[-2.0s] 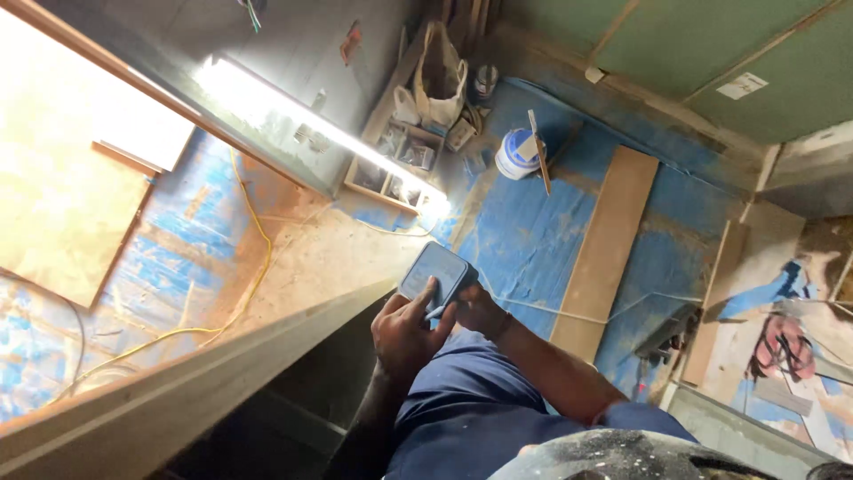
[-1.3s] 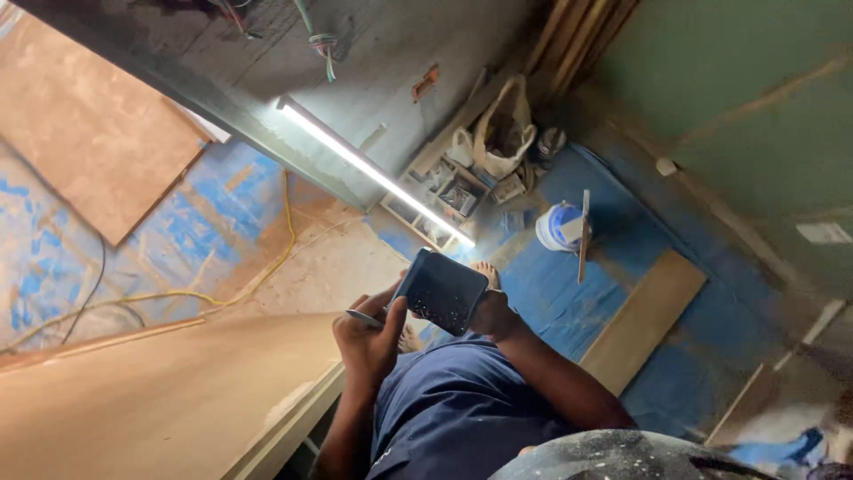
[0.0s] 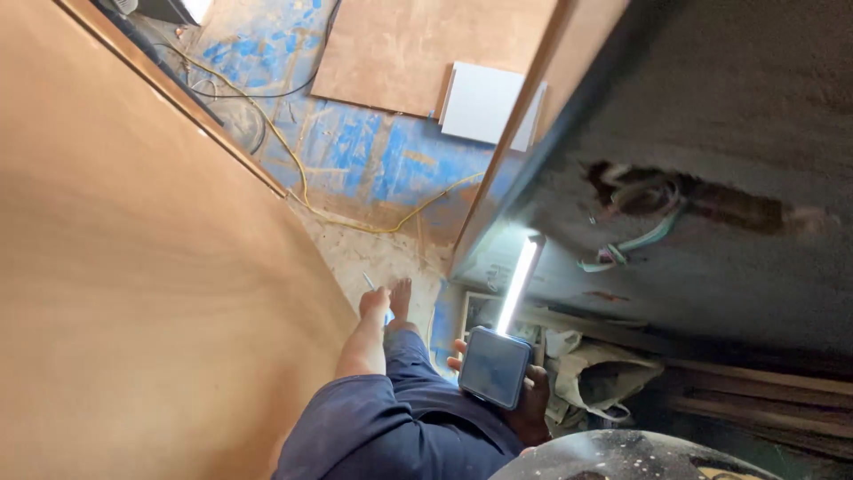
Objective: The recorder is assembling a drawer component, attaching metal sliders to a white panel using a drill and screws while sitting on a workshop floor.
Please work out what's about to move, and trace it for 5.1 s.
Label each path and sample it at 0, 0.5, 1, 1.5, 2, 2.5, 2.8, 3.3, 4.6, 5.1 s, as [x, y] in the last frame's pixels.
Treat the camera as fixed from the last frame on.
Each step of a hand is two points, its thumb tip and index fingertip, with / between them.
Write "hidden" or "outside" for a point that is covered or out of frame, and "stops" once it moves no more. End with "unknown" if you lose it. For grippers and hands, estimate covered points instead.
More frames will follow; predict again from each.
blue plastic screw box: [494, 367] [400, 160] [410, 39] outside outside outside outside outside outside outside
light blue pen: [373, 287] [339, 217] [329, 81] outside outside outside outside outside outside outside
blue tape measure: hidden [341, 245] [327, 101] hidden hidden hidden hidden outside hidden hidden
left hand: [387, 288]/[384, 300] [349, 219]/[343, 230] [341, 87]/[343, 101] [308, 31]/[303, 48] outside outside outside outside outside outside
right hand: [545, 395]/[483, 360] [434, 155]/[396, 162] [440, 33]/[417, 45] outside outside outside outside outside outside outside

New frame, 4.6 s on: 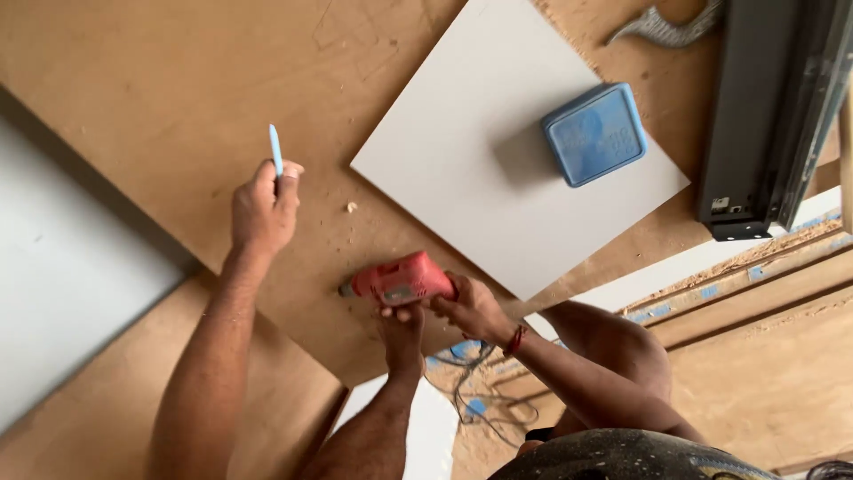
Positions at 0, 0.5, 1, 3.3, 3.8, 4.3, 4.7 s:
light blue pen: [276, 152] outside outside stops
red electric drill: [403, 281] [533, 207] [570, 207] [581, 208] [581, 208] [581, 208] [615, 172]
left hand: [292, 167]/[296, 170] [369, 10]/outside [258, 48]/[218, 0] [168, 92]/[164, 61] [389, 236]/[410, 219] unknown
right hand: [430, 303]/[432, 288] [536, 242]/[525, 223] [561, 243]/[551, 226] unknown

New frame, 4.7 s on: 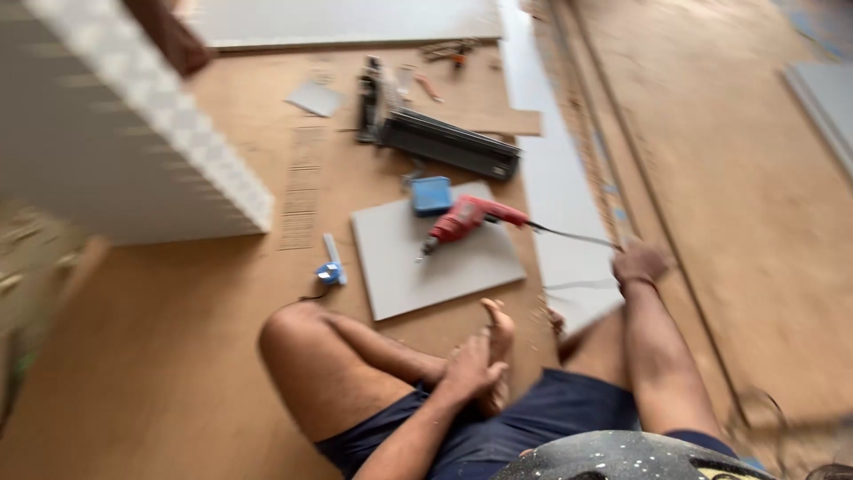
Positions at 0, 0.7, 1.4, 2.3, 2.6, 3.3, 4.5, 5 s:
red electric drill: [467, 219] [471, 223] [479, 238] [497, 252] [482, 279] [478, 303] stops
small white panel: [435, 253] [435, 253] [435, 253] [435, 253] [433, 234] [434, 227] [439, 219] [439, 219]
left hand: [505, 366]/[483, 325] [449, 312]/[444, 299] [413, 296]/[399, 267] [424, 309]/[411, 265] [412, 306]/[404, 263] [420, 300]/[411, 257] [419, 256]/[407, 231] [419, 253]/[407, 227]
right hand: [620, 250]/[626, 249] [618, 351]/[609, 339] [491, 267]/[513, 238] [516, 263]/[504, 268] [501, 287]/[492, 296] [502, 311]/[501, 322] [504, 152]/[505, 151] [503, 140]/[497, 142]

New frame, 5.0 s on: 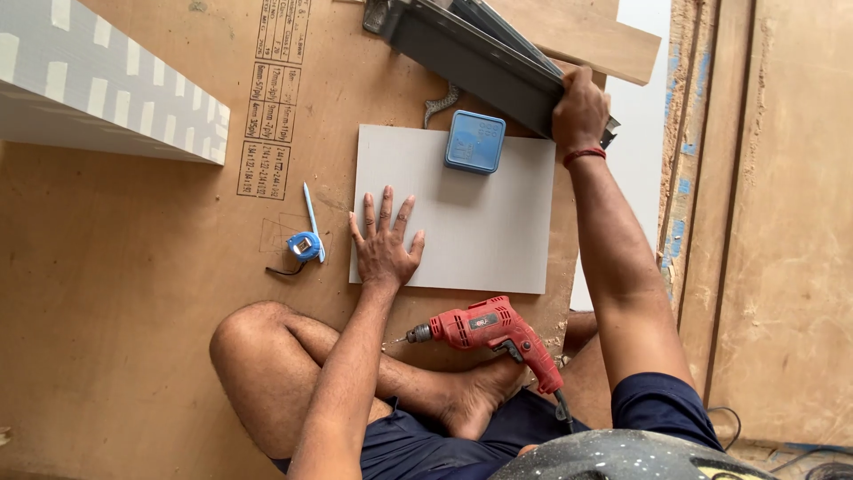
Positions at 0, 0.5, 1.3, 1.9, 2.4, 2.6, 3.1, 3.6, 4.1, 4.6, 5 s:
dark grey metal drawer slider: [486, 69] [468, 90] [396, 338] [416, 391] [491, 371] [499, 366] [501, 353] [456, 324] [427, 326] [404, 275] [261, 250]
left hand: [418, 234]/[408, 196] [411, 232]/[402, 194] [361, 266]/[369, 250] [455, 358]/[450, 307] [443, 299]/[426, 272] [445, 290]/[431, 270] [415, 308]/[399, 266] [410, 284]/[399, 268] [409, 282]/[397, 265] [392, 263]/[364, 258] [323, 274]/[292, 274]
right hand: [579, 82]/[569, 83] [604, 80]/[591, 87] [521, 290]/[514, 283] [481, 283]/[473, 277] [572, 303]/[532, 267] [528, 324]/[523, 265] [525, 309]/[529, 262] [497, 342]/[510, 283] [503, 346]/[512, 329] [519, 341]/[515, 347] [516, 367]/[498, 371]

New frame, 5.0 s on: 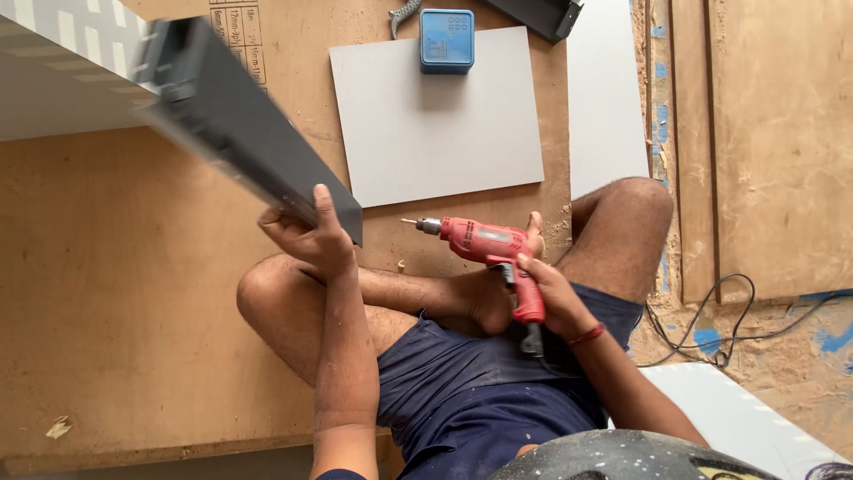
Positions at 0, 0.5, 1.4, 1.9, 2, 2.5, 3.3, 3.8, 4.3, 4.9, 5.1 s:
blue plastic screw box: [446, 40] [446, 40] [446, 40] [446, 40] [446, 40] [432, 35] [255, 129] [260, 128] [266, 148] [273, 145] [264, 142]
red electric drill: [489, 244] [462, 259] [476, 237] stops
dark grey metal drawer slider: [251, 133] [199, 183] [352, 154] [473, 105] [509, 78] [571, 30] [491, 62] [480, 71] [484, 65] [453, 80] [443, 87]
left hand: [319, 190]/[290, 198] [271, 203]/[245, 213] [357, 166]/[353, 153] [468, 121]/[459, 115] [471, 112]/[462, 103] [444, 55]/[397, 19] [268, 156]/[226, 116] [275, 157]/[237, 102] [276, 161]/[238, 119] [276, 149]/[249, 120] [281, 155]/[257, 133]
right hand: [522, 256]/[507, 266] [495, 267]/[480, 280] [478, 209]/[472, 151] [575, 129]/[582, 105] [609, 116]/[619, 93] [641, 85]/[657, 64] [570, 86]/[578, 64] [555, 95]/[559, 75] [555, 86]/[560, 66] [512, 130]/[513, 113] [507, 137]/[515, 113]

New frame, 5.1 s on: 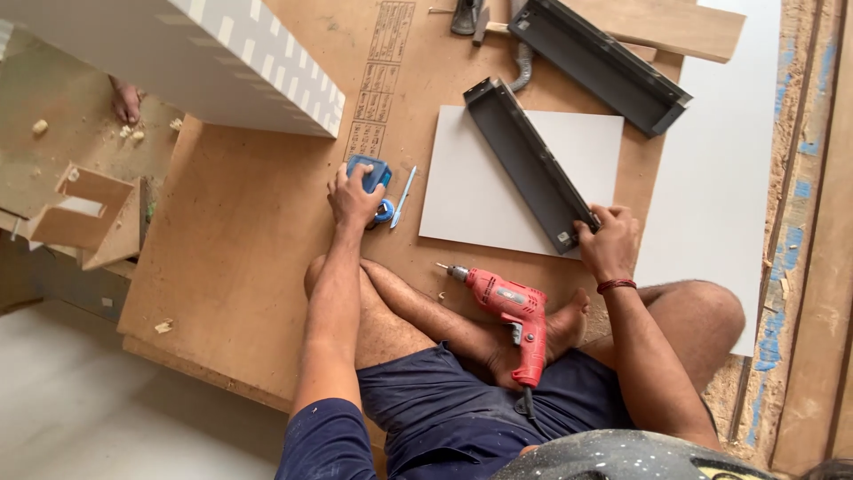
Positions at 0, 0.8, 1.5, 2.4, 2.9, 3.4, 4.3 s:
dark grey metal drawer slider: [530, 165] [533, 159] [537, 158] [511, 147] [431, 151] [456, 166] [438, 107]
left hand: [380, 187]/[369, 166] [352, 157]/[346, 150] [324, 174]/[313, 161] [504, 128]/[512, 124] [419, 172]/[406, 158] [453, 178]/[442, 175] [430, 134]/[415, 116]
right hand: [574, 223]/[588, 205] [405, 209]/[392, 186] [591, 220]/[607, 205] [617, 189]/[637, 167] [589, 206]/[612, 192] [602, 205]/[609, 195] [595, 224]/[593, 188]

